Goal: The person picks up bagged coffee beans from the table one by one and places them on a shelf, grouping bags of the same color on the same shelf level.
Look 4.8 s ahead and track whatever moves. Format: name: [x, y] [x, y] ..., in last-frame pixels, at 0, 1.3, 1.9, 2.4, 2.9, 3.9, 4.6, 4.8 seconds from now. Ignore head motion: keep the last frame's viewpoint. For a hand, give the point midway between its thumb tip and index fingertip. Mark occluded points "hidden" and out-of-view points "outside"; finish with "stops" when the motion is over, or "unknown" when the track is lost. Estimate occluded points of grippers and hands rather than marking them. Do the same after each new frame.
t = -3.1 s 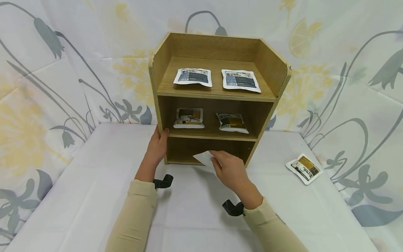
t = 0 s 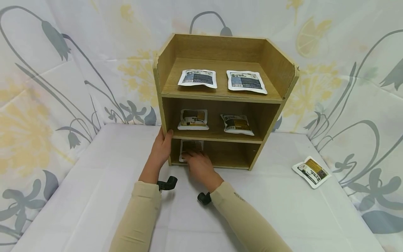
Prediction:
right hand: [186, 158] [192, 157] [198, 158] [204, 158] [211, 163] [230, 169] [246, 173] [251, 174]

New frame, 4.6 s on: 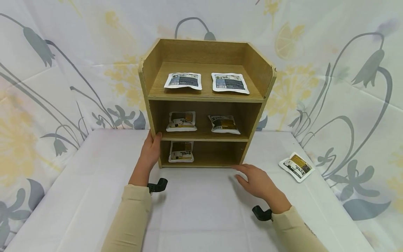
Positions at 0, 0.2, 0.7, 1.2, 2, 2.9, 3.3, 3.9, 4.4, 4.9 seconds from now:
right hand: [235, 171] [240, 172] [251, 170] [260, 167] [276, 165] [288, 163] [285, 163] [287, 164] [290, 164] [293, 164]

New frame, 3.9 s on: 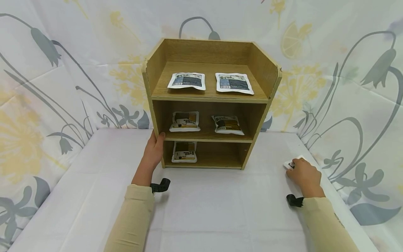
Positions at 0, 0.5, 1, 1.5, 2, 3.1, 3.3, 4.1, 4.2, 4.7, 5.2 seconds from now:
white and yellow coffee bag: [302, 168] [303, 168] [302, 167] [300, 166] [290, 163] [267, 168] [264, 168] [251, 169] [248, 169] [238, 166] [229, 165]
right hand: [292, 166] [295, 166] [298, 166] [296, 166] [292, 162] [273, 165] [270, 165] [258, 166] [256, 166] [246, 164] [236, 162]

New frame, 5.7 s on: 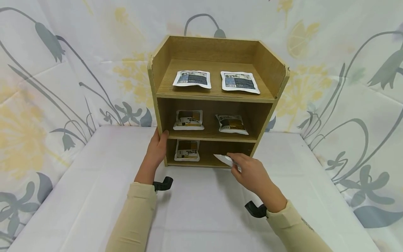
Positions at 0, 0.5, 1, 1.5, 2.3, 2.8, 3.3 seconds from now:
white and yellow coffee bag: [227, 160] [223, 158] [222, 157] [221, 155] [224, 151] stops
right hand: [232, 159] [228, 156] [224, 158] stops

